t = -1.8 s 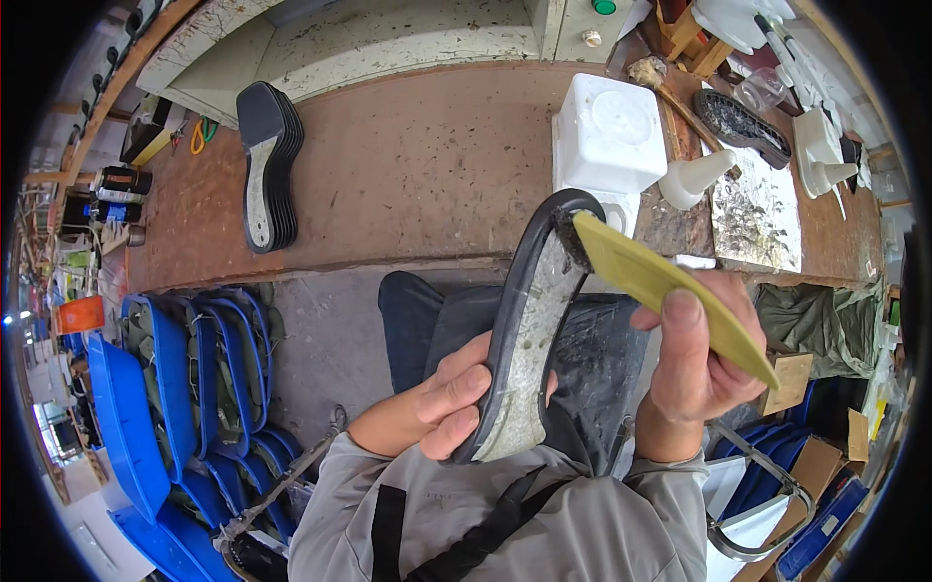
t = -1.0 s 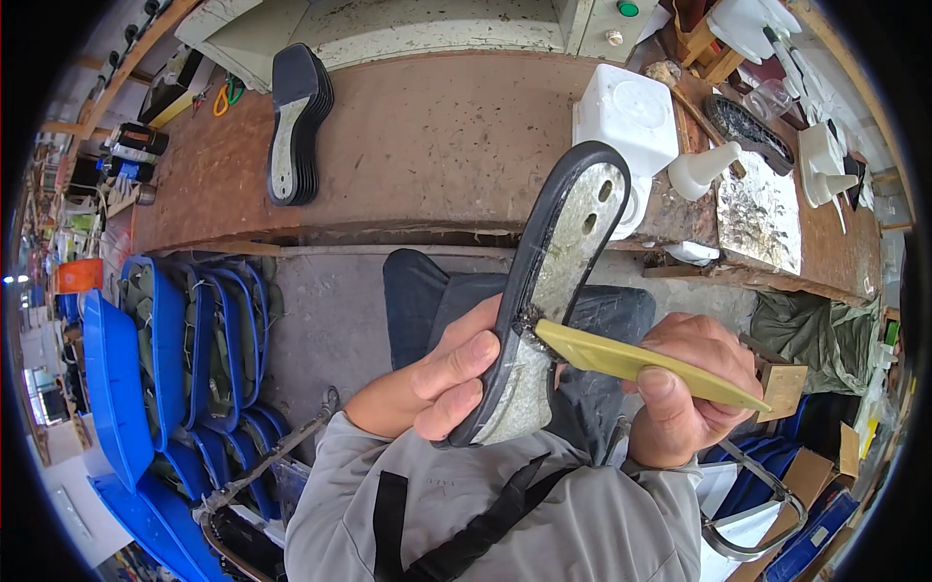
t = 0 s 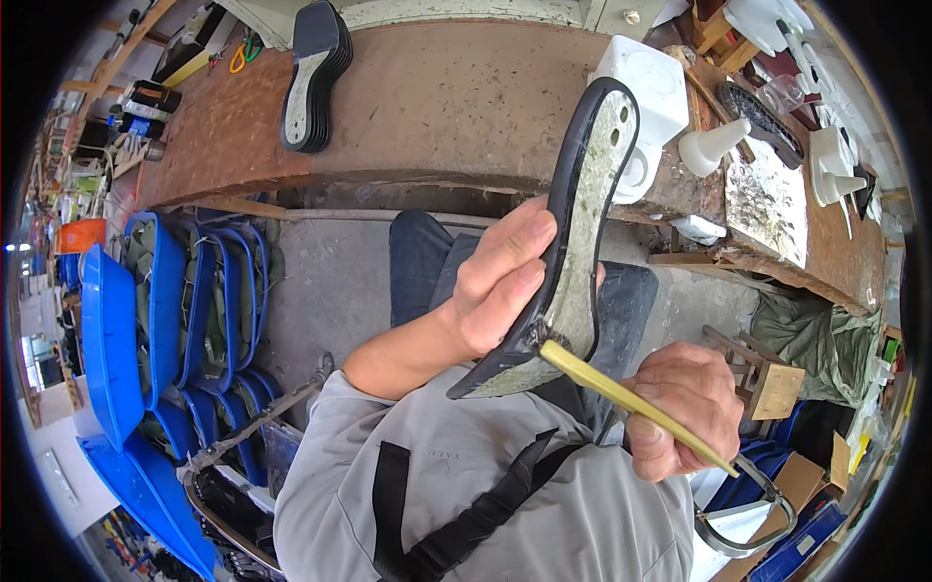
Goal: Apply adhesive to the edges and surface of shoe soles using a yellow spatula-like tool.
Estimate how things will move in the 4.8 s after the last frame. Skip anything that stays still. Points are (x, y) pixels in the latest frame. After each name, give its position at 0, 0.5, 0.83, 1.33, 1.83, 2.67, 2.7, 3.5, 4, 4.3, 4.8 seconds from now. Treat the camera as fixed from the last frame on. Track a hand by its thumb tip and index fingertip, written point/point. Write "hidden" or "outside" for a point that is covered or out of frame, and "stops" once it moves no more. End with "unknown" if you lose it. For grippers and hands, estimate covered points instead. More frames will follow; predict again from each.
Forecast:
yellow spatula-like glue brush: (635, 404) (608, 427) (665, 372) (652, 389) (690, 240) (664, 191) (666, 193) (628, 366) (595, 448) (608, 454) (605, 477)
black-edged shoe sole: (568, 255) (565, 275) (558, 271) (550, 259) (564, 245) (515, 190) (517, 189) (550, 268) (551, 305) (561, 337) (566, 361)
left hand: (592, 262)/(540, 264) (593, 250)/(551, 232) (584, 258)/(548, 245) (569, 250)/(525, 245) (542, 292)/(516, 216) (541, 174)/(516, 137) (545, 173)/(520, 137) (583, 217)/(543, 163) (578, 251)/(563, 193) (588, 302)/(594, 242) (594, 361)/(608, 299)
right hand: (625, 415)/(643, 390) (589, 428)/(614, 416) (660, 380)/(670, 357) (654, 405)/(658, 380) (701, 251)/(691, 235) (659, 183)/(655, 182) (666, 184)/(660, 185) (608, 376)/(632, 346) (569, 454)/(597, 428) (583, 463)/(610, 439) (576, 483)/(597, 463)

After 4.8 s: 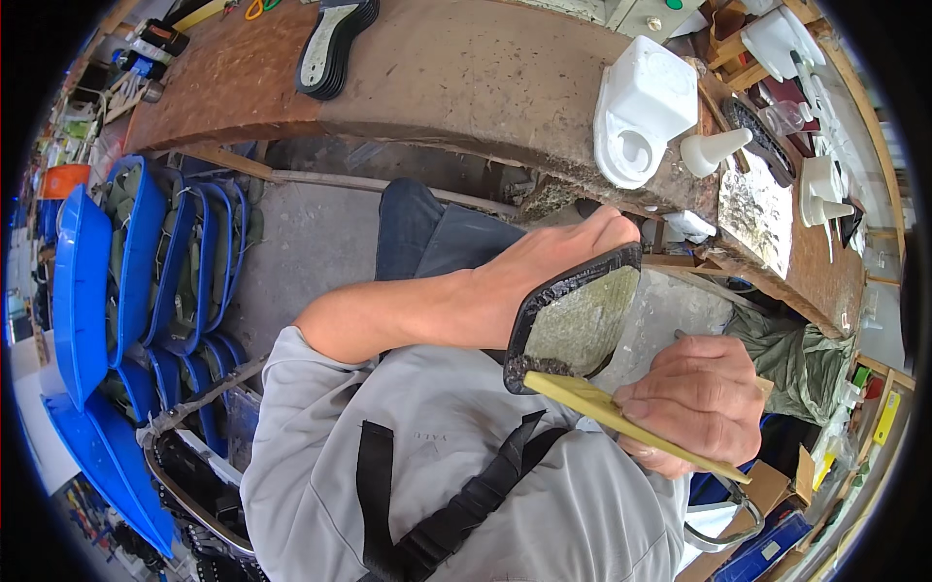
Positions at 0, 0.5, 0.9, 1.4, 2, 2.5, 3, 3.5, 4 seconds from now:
yellow spatula-like glue brush: (633, 423) (669, 352) (598, 446) (660, 425) (725, 269) (666, 407) (729, 252) (659, 180) (687, 184)
black-edged shoe sole: (577, 317) (574, 275) (567, 255) (560, 257) (565, 265) (547, 253) (540, 192) (505, 171) (566, 181)
left hand: (604, 320)/(623, 258) (599, 230)/(604, 167) (593, 227)/(597, 155) (603, 250)/(623, 190) (589, 206)/(599, 129) (601, 263)/(622, 205) (546, 243)/(580, 178) (482, 151)/(527, 164) (536, 196)/(567, 220)
right hand: (600, 433)/(627, 406) (664, 370)/(674, 337) (703, 418)/(672, 412) (630, 449)/(632, 439) (721, 285)/(718, 264) (640, 443)/(635, 420) (729, 258)/(725, 245) (655, 175)/(654, 169) (693, 177)/(686, 176)

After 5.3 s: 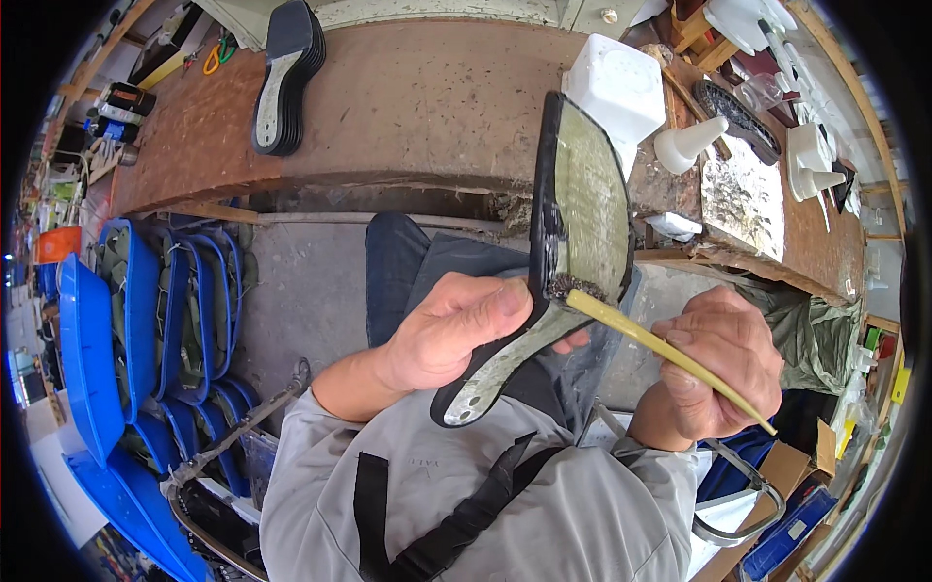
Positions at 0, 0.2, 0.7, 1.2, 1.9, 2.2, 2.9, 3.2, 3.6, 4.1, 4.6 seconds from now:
yellow spatula-like glue brush: (670, 352) (658, 370) (612, 429) (555, 481) (649, 470) (635, 495) (732, 370) (831, 247) (707, 428) (836, 226) hidden
black-edged shoe sole: (561, 276) (565, 272) (569, 269) (525, 220) (527, 238) (512, 219) (543, 220) (528, 222) (478, 221) (469, 44) hidden
left hand: (516, 287)/(581, 308) (516, 267)/(592, 294) (495, 237)/(606, 239) (391, 175)/(545, 132) (422, 147)/(585, 131) (409, 131)/(561, 115) (503, 345)/(590, 273) (490, 399)/(523, 215) (409, 367)/(467, 362) (395, 45)/(523, 36) unknown
right hand: (650, 372)/(679, 334) (636, 385)/(666, 354) (588, 445)/(614, 416) (560, 495)/(573, 475) (649, 526)/(663, 483) (641, 505)/(640, 482) (721, 396)/(733, 348) (819, 265)/(825, 214) (685, 424)/(727, 403) (845, 223)/(829, 206) unknown

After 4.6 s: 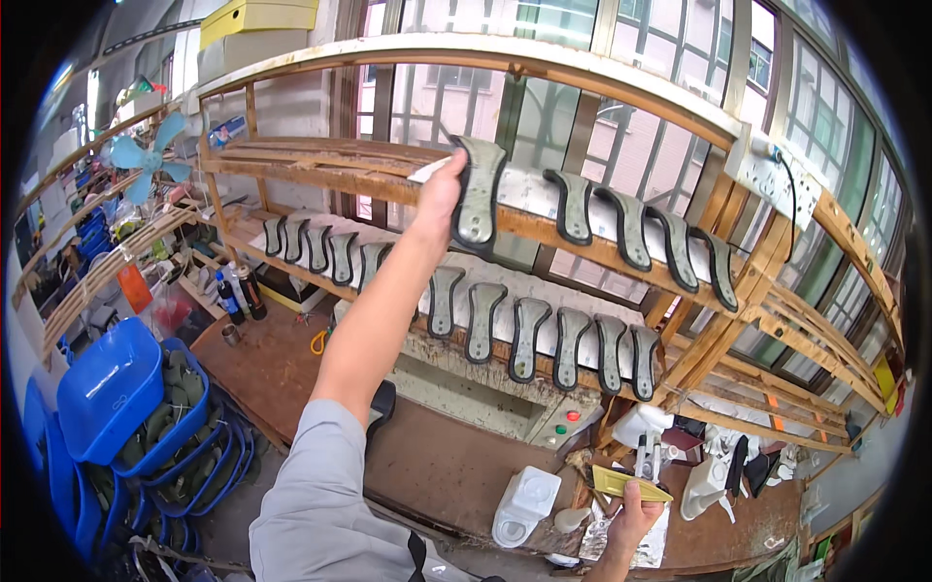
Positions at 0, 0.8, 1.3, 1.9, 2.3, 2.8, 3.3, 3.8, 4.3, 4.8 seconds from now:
yellow spatula-like glue brush: (628, 485) (624, 487) (556, 496) (544, 547) (530, 542) (525, 541) (517, 546) (505, 555) (486, 581) outside
black-edged shoe sole: (478, 189) (514, 186) hidden hidden hidden hidden hidden hidden hidden hidden
black-edged shoe sole: (382, 403) (375, 411) (371, 417) (386, 476) (448, 546) (449, 546) (461, 548) (458, 554) (455, 558) (457, 562)
left hand: (462, 154)/(489, 161) (491, 131)/(500, 142) (382, 421)/(367, 412) (413, 489)/(404, 470) (467, 541)/(462, 529) (461, 548)/(447, 533) (450, 558)/(463, 547) (435, 559)/(461, 563) (433, 564)/(456, 564) (436, 565)/(463, 559)
right hand: (632, 482)/(626, 483) (626, 482)/(620, 485) (561, 492)/(556, 498) (546, 546)/(544, 543) (528, 540)/(530, 536) (523, 538)/(523, 536) (518, 545)/(518, 542) (501, 553)/(507, 549) (480, 581)/(487, 575) outside

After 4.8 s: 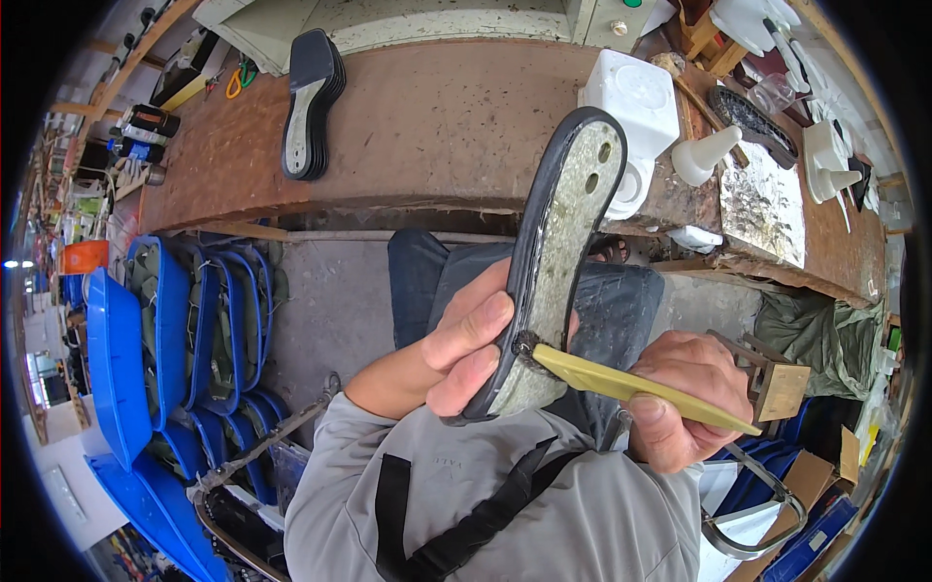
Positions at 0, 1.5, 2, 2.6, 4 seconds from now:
yellow spatula-like glue brush: (641, 388) (707, 358) (697, 218) (656, 204) (593, 441)
black-edged shoe sole: (546, 276) (558, 331) (510, 246) (516, 210) (547, 304)
left hand: (494, 303)/(560, 263) (500, 403)/(572, 356) (552, 242)/(500, 211) (540, 199)/(506, 171) (571, 240)/(546, 196)
right hand: (622, 400)/(641, 371) (694, 352)/(714, 334) (694, 214)/(688, 210) (652, 195)/(648, 196) (594, 435)/(604, 412)

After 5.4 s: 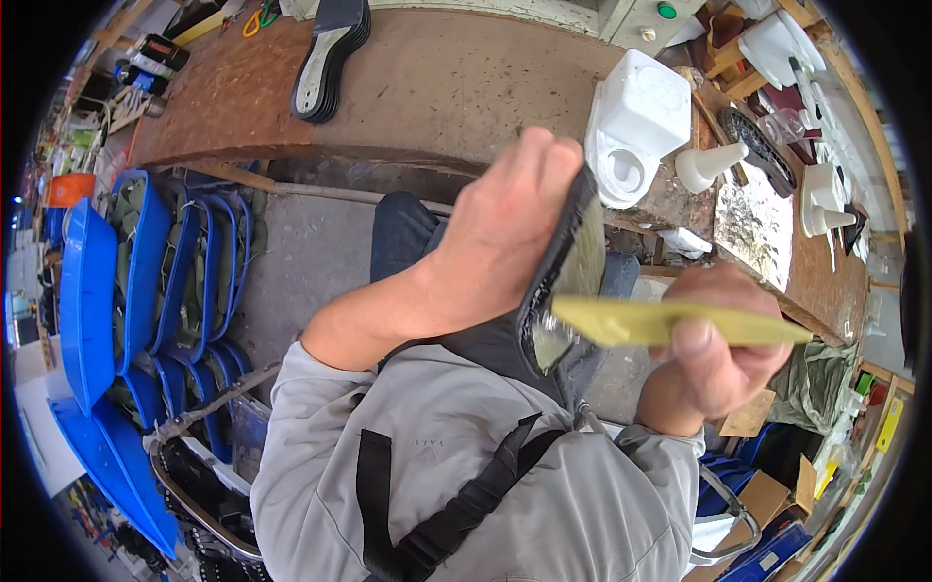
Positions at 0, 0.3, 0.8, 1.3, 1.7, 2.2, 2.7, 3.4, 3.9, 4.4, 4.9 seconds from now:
yellow spatula-like glue brush: (674, 323) (677, 389) (707, 342) (665, 358) (645, 444) (651, 441) (695, 420) (647, 196) (672, 198) (686, 244) (660, 309)
black-edged shoe sole: (565, 276) (556, 257) (564, 276) (562, 306) (551, 285) (551, 265) (527, 256) (480, 180) (559, 198) (580, 205) (580, 199)
left hand: (563, 221)/(570, 167) (569, 224)/(567, 162) (593, 286)/(604, 219) (578, 361)/(606, 297) (566, 326)/(603, 262) (562, 334)/(609, 242) (573, 293)/(608, 228) (453, 151)/(507, 157) (533, 207)/(571, 233) (540, 225)/(593, 245) (549, 201)/(612, 226)
right hand: (671, 344)/(669, 322) (633, 458)/(649, 422) (706, 381)/(709, 346) (655, 393)/(660, 340) (646, 414)/(637, 394) (652, 410)/(651, 381) (672, 426)/(675, 392) (640, 195)/(640, 188) (679, 194)/(674, 189) (676, 259)/(690, 230) (643, 319)/(667, 295)

